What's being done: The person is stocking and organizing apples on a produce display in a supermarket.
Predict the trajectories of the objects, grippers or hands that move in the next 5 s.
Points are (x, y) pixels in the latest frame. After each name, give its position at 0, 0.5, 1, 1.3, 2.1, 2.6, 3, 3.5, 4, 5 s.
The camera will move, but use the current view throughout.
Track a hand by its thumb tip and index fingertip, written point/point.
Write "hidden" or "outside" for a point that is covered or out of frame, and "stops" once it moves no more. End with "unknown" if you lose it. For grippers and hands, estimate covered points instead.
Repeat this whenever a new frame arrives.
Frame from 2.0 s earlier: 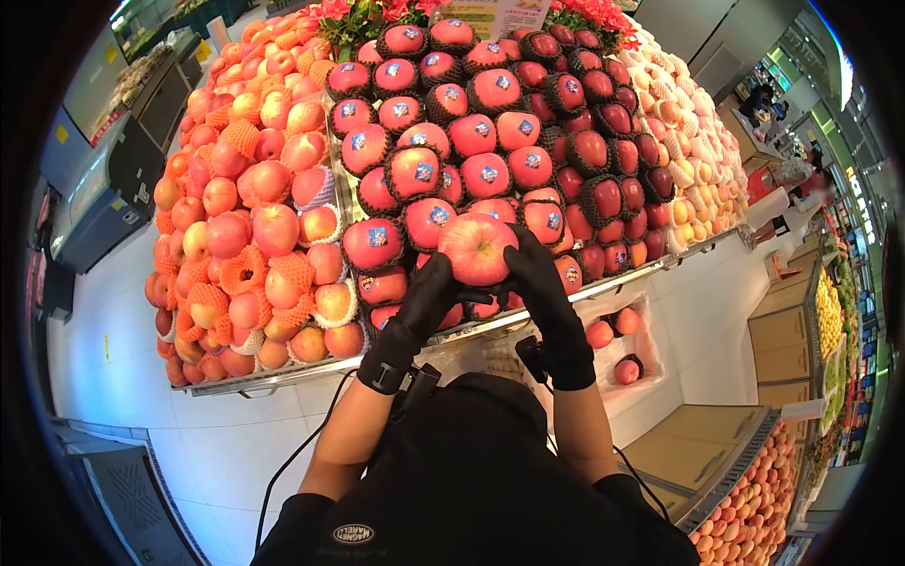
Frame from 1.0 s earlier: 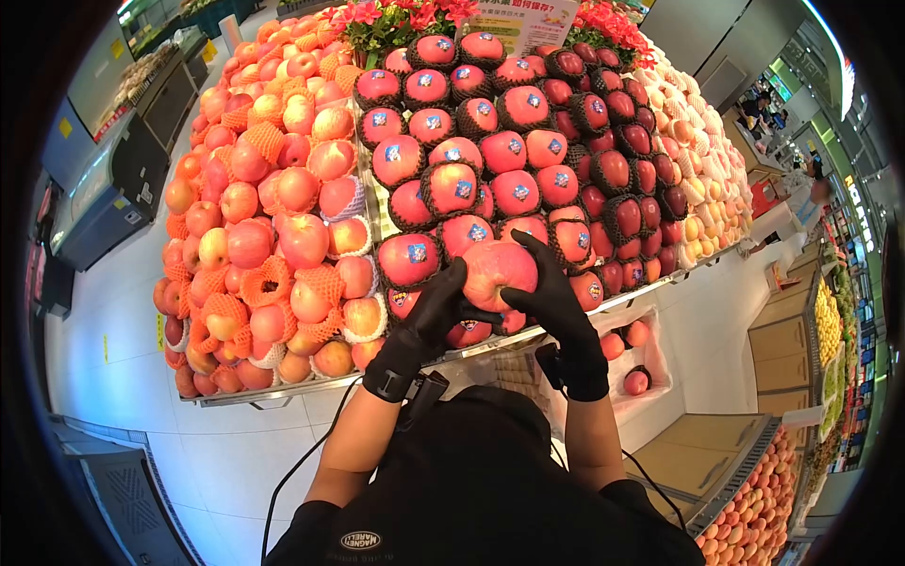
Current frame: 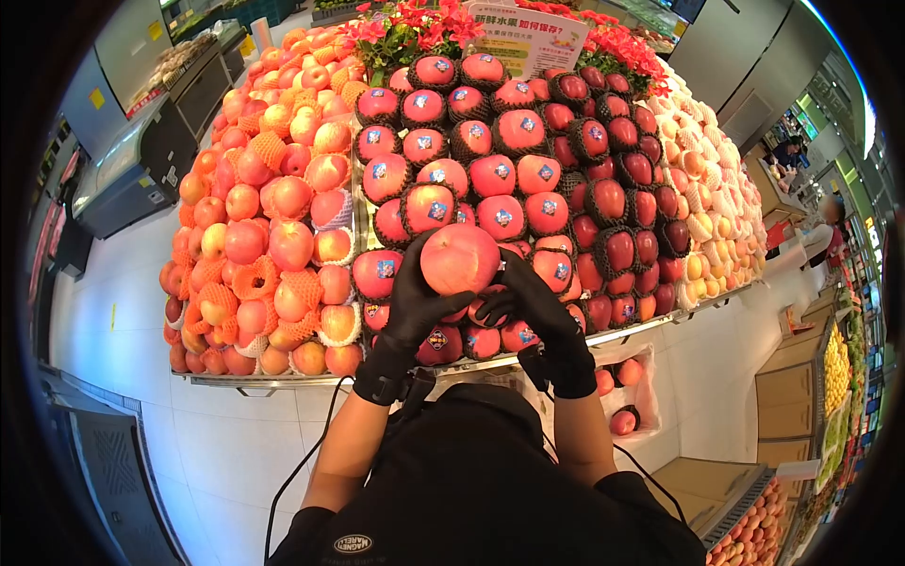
large red apple with blue sticker: (460, 260) (482, 263) (497, 266) (483, 274) (488, 260) (456, 249) (446, 237) (461, 251) (472, 257) (507, 331)
left hand: (474, 297)/(441, 234) (493, 300)/(464, 234) (499, 319)/(475, 228) (492, 316)/(470, 234) (483, 297)/(472, 233) (474, 294)/(438, 222) (422, 246)/(458, 241) (439, 242)/(471, 243) (483, 296)/(454, 228) (500, 362)/(507, 306)
right hand: (509, 267)/(490, 253) (503, 268)/(488, 245) (498, 307)/(515, 228) (484, 317)/(504, 229) (482, 296)/(506, 221) (476, 306)/(505, 218) (470, 295)/(498, 214) (461, 291)/(487, 222) (474, 270)/(501, 229) (547, 340)/(535, 336)

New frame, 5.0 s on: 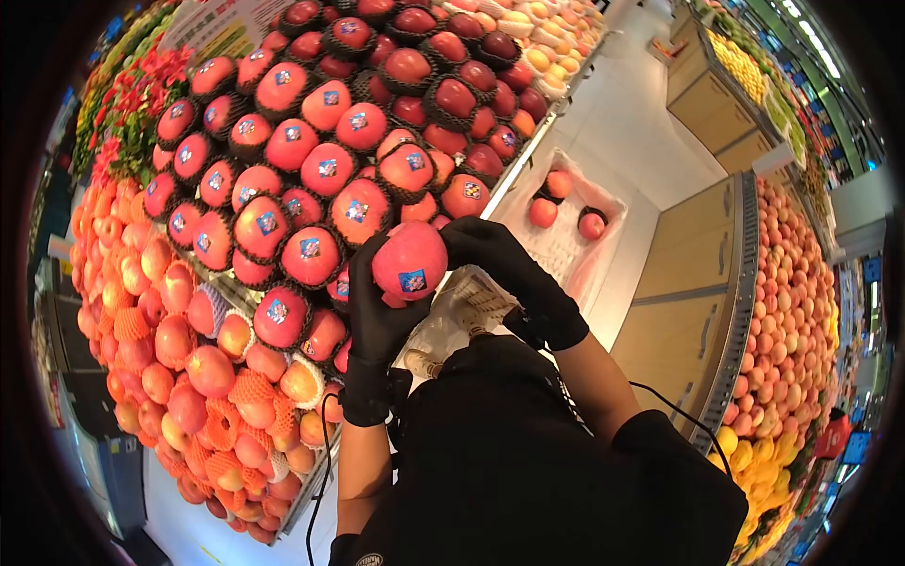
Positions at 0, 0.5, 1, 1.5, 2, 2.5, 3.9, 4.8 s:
large red apple with blue sticker: (409, 260) (466, 245) (501, 241) (499, 256) (504, 257) (514, 247) (522, 239) (496, 251)
black foam net sleeve: (594, 214) (594, 214) (594, 214) (594, 214) (594, 214) (593, 214) (595, 216) (578, 189)
pinkish red apple: (591, 226) (591, 226) (591, 226) (591, 226) (591, 226) (591, 220) (562, 247) (562, 247)
left hand: (431, 290)/(386, 242) (491, 272)/(449, 219) (514, 269)/(484, 218) (517, 282)/(481, 238) (522, 281)/(487, 239) (530, 271)/(499, 227) (541, 264)/(506, 220) (522, 273)/(473, 236)
right hand: (449, 234)/(438, 239) (509, 224)/(511, 229) (566, 219)/(568, 226) (566, 244)/(573, 228) (581, 223)/(587, 212) (586, 221)/(591, 208) (590, 219)/(591, 218) (591, 196)/(593, 192)

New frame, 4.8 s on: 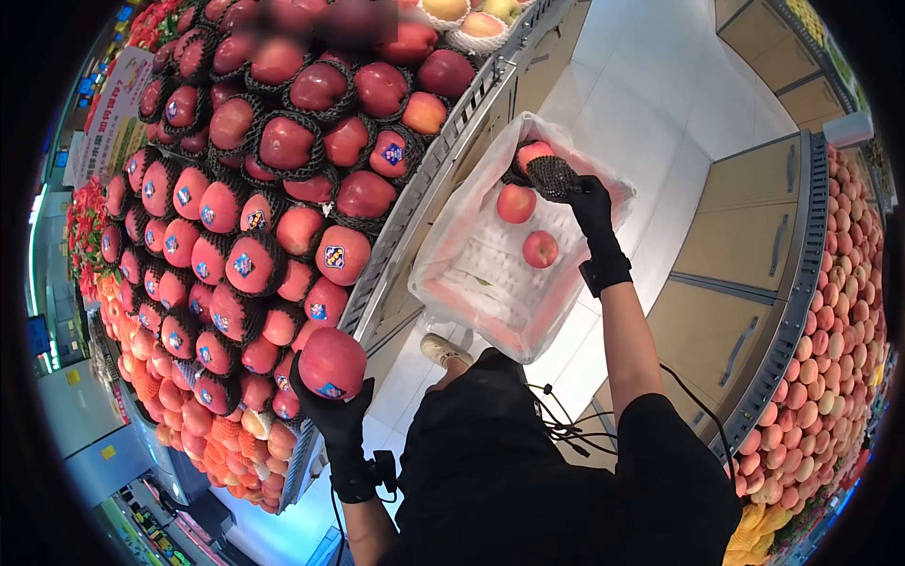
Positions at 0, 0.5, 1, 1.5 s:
large red apple with blue sticker: (332, 364) (284, 396) (232, 435) (218, 445)
black foam net sleeve: (552, 177) (455, 190) (310, 302) (203, 353)
left hand: (371, 383)/(300, 354) (320, 412)/(256, 389) (261, 444)/(213, 428) (243, 457)/(203, 439)
right hand: (566, 191)/(573, 181) (486, 184)/(494, 175) (298, 271)/(298, 252) (195, 339)/(201, 332)

